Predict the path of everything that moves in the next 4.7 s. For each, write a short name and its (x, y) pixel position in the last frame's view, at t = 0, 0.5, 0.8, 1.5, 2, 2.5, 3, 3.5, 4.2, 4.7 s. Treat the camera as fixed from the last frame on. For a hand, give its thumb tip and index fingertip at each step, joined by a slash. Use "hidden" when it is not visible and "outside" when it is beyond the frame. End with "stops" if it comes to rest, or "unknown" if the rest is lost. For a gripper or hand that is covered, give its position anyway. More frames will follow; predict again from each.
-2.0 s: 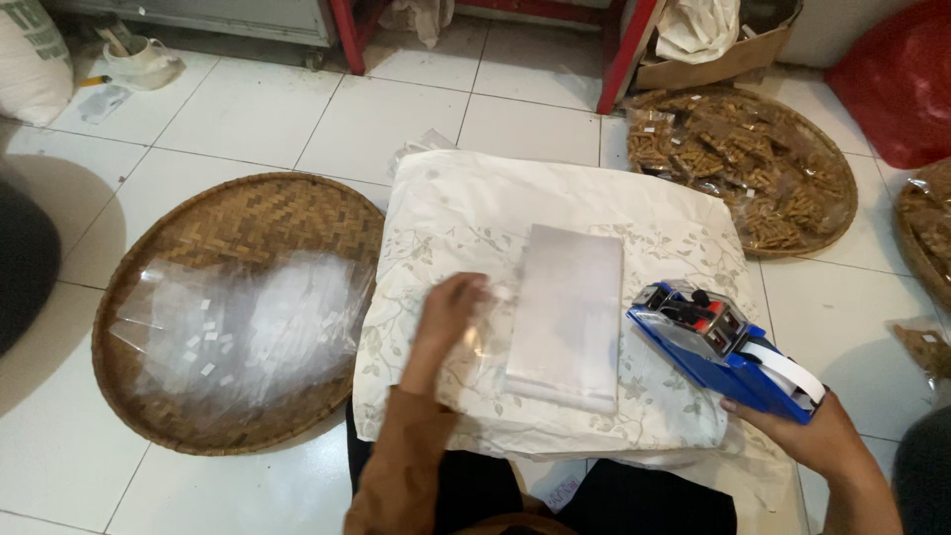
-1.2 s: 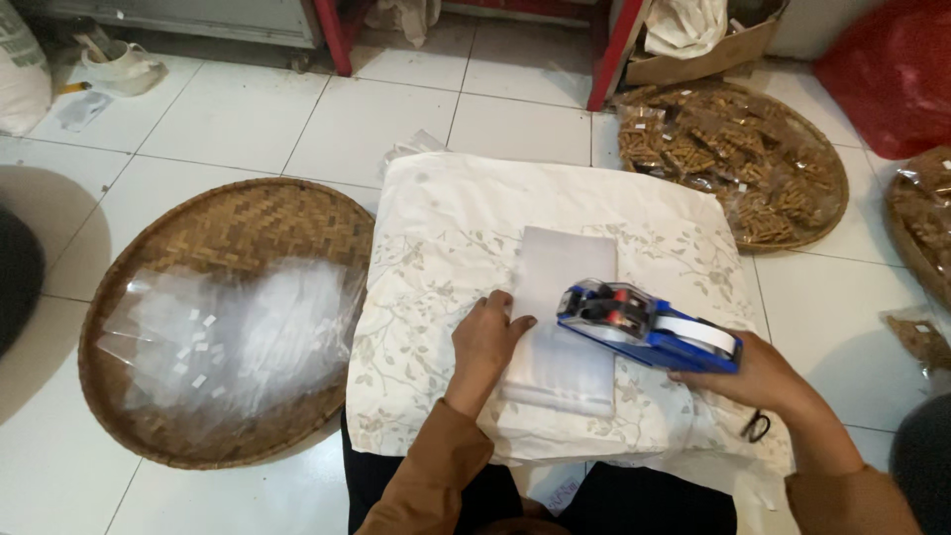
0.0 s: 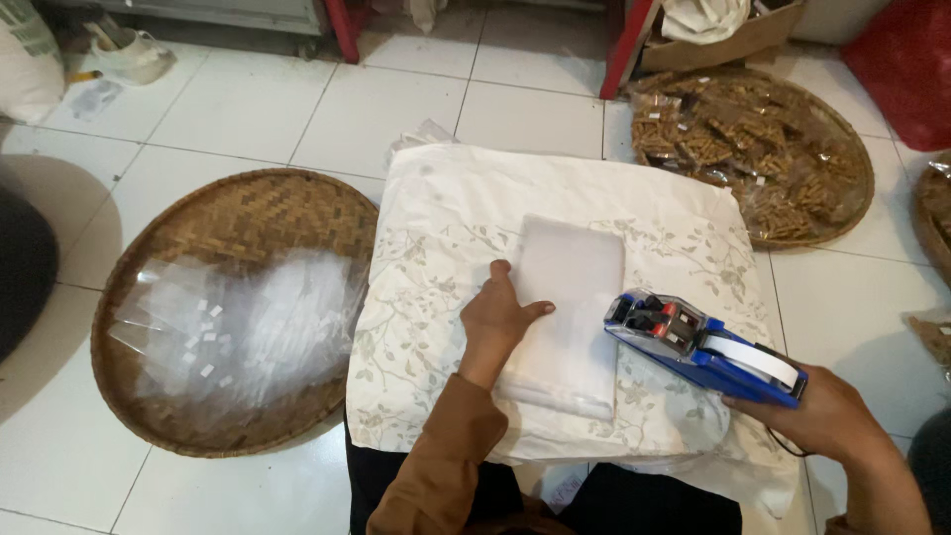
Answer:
blue price label gun: (698, 349) (714, 359) (723, 356) (688, 335) (622, 323) (690, 333) (712, 332) (642, 331) (703, 339) (733, 348)
clear plastic bag: (562, 312) (562, 313) (471, 299) hidden hidden hidden hidden hidden hidden hidden
clear plastic bag: hidden hidden (561, 316) (561, 316) (561, 312) (559, 318) (448, 281) hidden hidden hidden
clear plastic bag: hidden hidden hidden hidden hidden hidden (564, 318) (564, 318) (563, 318) (373, 294)
left hand: (551, 309)/(502, 272) (520, 287)/(501, 293) (427, 273)/(427, 272) (520, 304)/(496, 277) (516, 297)/(499, 301) (512, 295)/(500, 304) (413, 282)/(415, 261) (517, 319)/(493, 301) (516, 317)/(507, 314) (397, 305)/(371, 290)
right hand: (728, 403)/(747, 382) (743, 418)/(767, 414) (744, 413)/(762, 398) (696, 385)/(704, 359) (662, 373)/(669, 331) (733, 390)/(751, 359) (726, 392)/(741, 363) (677, 379)/(683, 336) (747, 391)/(764, 362) (724, 402)/(736, 369)

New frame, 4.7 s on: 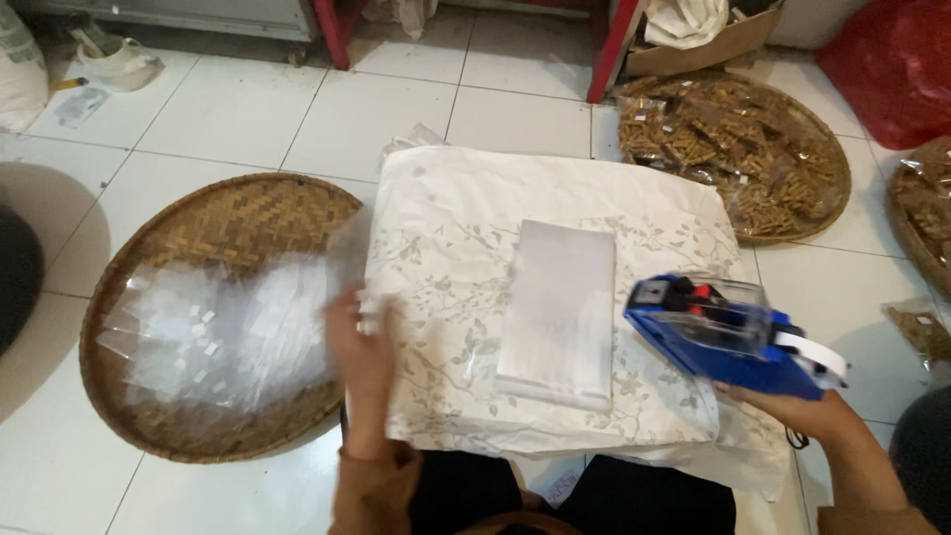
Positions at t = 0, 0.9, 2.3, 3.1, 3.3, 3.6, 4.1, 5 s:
blue price label gun: (722, 337) (686, 332) (632, 298) (743, 316) (702, 310) (711, 316) (696, 301) (615, 298)
clear plastic bag: hidden hidden (559, 312) (460, 275) (502, 300) (548, 297) (311, 262) hidden
left hand: (395, 301)/(369, 287) (522, 315)/(501, 313) (519, 320)/(497, 303) (413, 308)/(422, 298) (444, 314)/(439, 313) (499, 308)/(496, 315) (324, 311)/(298, 301) (513, 308)/(500, 288)
right hand: (715, 389)/(725, 358) (749, 378)/(758, 348) (679, 336)/(702, 308) (731, 370)/(746, 349) (705, 365)/(722, 333) (708, 371)/(727, 342) (696, 353)/(707, 320) (669, 340)/(677, 308)

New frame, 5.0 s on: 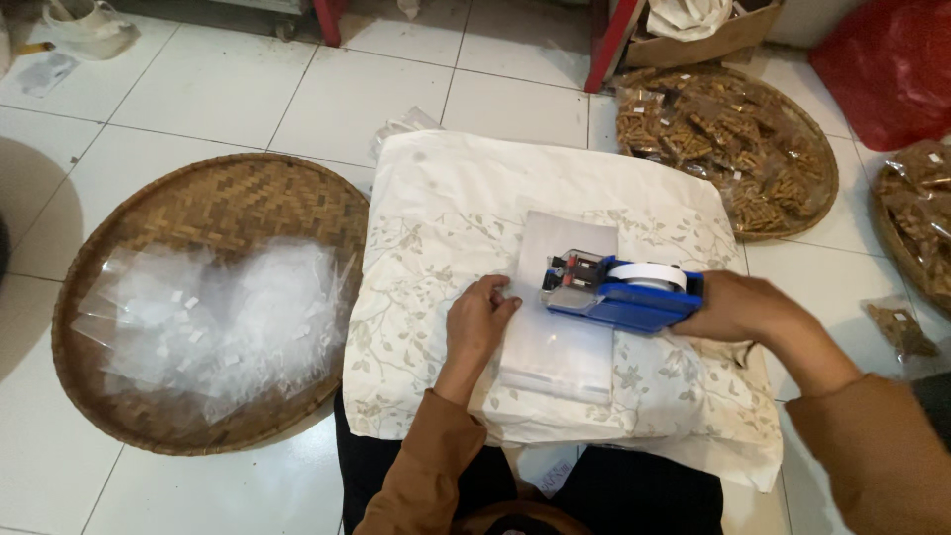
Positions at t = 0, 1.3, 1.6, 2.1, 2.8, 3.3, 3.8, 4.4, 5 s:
blue price label gun: (620, 293) (624, 298) (642, 296) (757, 318) (635, 301) (686, 311) (751, 319) (619, 303) (724, 329)
clear plastic bag: hidden (562, 306) (563, 303) (478, 286) hidden hidden hidden hidden hidden
clear plastic bag: hidden hidden hidden (560, 304) (560, 304) (561, 305) (405, 302) hidden hidden
left hand: (518, 300)/(506, 280) (527, 314)/(506, 294) (523, 308)/(503, 305) (440, 299)/(447, 294) (534, 314)/(507, 292) (528, 308)/(506, 307) (378, 292)/(385, 285) (525, 300)/(507, 287) (509, 288)/(503, 293)
right hand: (674, 336)/(682, 303) (671, 347)/(682, 315) (695, 332)/(713, 312) (755, 373)/(777, 346) (675, 350)/(684, 316) (742, 358)/(757, 330) (731, 378)/(738, 356) (668, 353)/(679, 313) (739, 386)/(755, 366)

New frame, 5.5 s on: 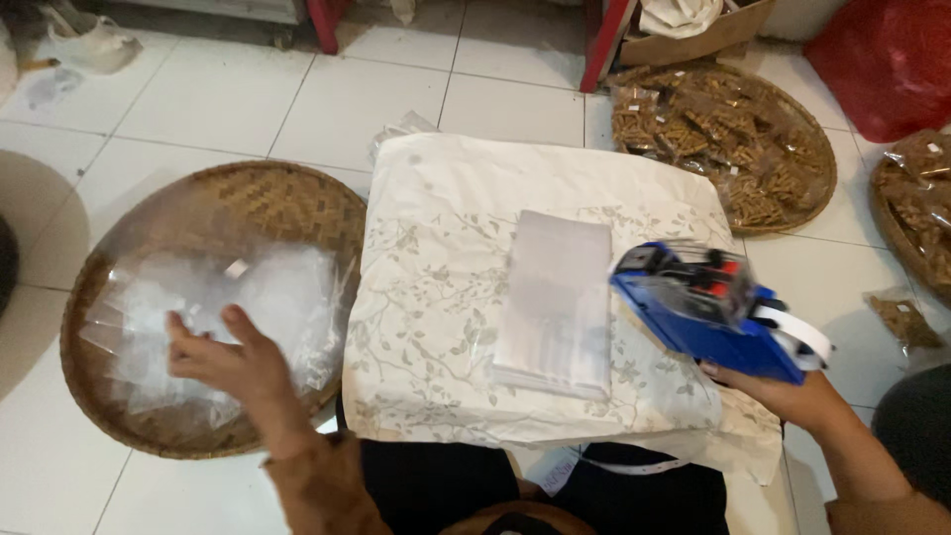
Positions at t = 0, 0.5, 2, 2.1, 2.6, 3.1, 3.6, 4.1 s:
blue price label gun: (710, 312) (610, 299) (753, 314) (744, 316) (709, 323) (619, 303) (691, 319) (757, 314)
clear plastic bag: hidden hidden (563, 303) (563, 303) (563, 303) (563, 303) (560, 303) (276, 258)
left hand: (259, 291)/(206, 288) (521, 307)/(497, 301) (408, 300)/(390, 280) (461, 307)/(452, 291) (526, 321)/(499, 310) (517, 320)/(499, 319) (510, 312)/(502, 313) (331, 302)/(279, 295)
right hand: (711, 372)/(719, 351) (660, 345)/(664, 307) (720, 374)/(719, 352) (716, 378)/(715, 355) (699, 377)/(703, 350) (658, 349)/(667, 315) (735, 372)/(751, 337) (714, 367)/(722, 357)

